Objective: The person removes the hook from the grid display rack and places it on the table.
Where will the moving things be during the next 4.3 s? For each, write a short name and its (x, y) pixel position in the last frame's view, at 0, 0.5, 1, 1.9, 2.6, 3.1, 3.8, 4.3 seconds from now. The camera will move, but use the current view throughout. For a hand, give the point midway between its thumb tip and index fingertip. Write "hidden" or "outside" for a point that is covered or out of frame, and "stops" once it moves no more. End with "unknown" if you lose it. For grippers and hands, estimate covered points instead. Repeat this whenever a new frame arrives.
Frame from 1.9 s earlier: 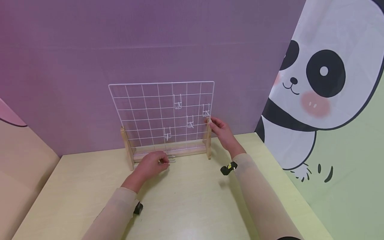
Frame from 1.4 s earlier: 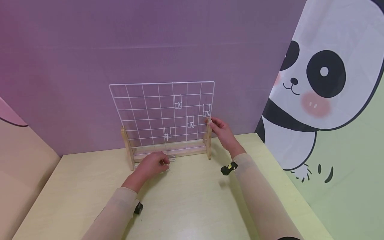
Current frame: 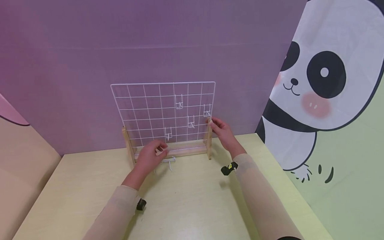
white wire hook: (169, 135) (169, 135) (169, 134) (169, 135) (169, 132) (171, 133) (174, 135) (176, 137)
left hand: (163, 149) (164, 141) (165, 140) (165, 137) (164, 133) (165, 134) (167, 136) (169, 139)

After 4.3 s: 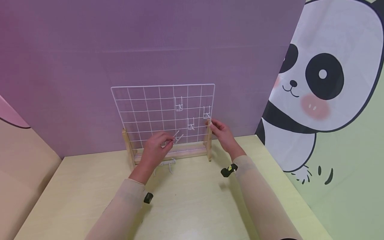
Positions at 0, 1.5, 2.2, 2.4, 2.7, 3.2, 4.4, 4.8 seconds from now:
white wire hook: (176, 139) (181, 146) (182, 151) (183, 152) (183, 154) (184, 156) (183, 160) (184, 160)
left hand: (169, 140) (175, 147) (176, 151) (176, 152) (176, 153) (176, 156) (177, 160) (178, 163)

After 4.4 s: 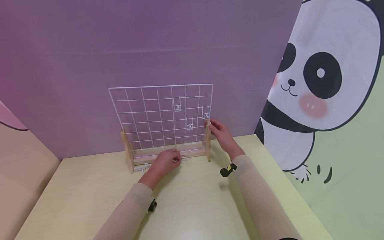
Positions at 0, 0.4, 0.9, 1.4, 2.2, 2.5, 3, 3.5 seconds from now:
left hand: (176, 161) (177, 163) (177, 165) (177, 166) (176, 162) (176, 154) (174, 132) (173, 114)

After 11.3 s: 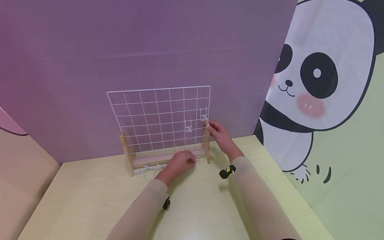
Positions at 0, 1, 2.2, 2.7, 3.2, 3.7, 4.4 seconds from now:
left hand: (190, 163) (190, 164) (188, 143) (186, 132) stops

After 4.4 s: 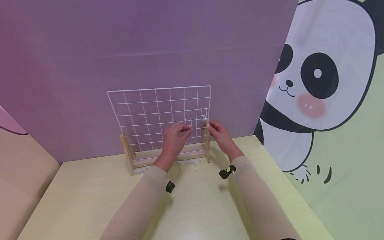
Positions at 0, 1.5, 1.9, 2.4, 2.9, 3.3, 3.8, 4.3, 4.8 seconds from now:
white wire hook: (189, 125) (185, 134) (181, 140) (174, 145) (168, 150) (165, 156) (160, 162) (158, 167) (160, 171)
left hand: (186, 129) (179, 137) (175, 143) (167, 148) (162, 153) (158, 157) (155, 161) (152, 166) (153, 171)

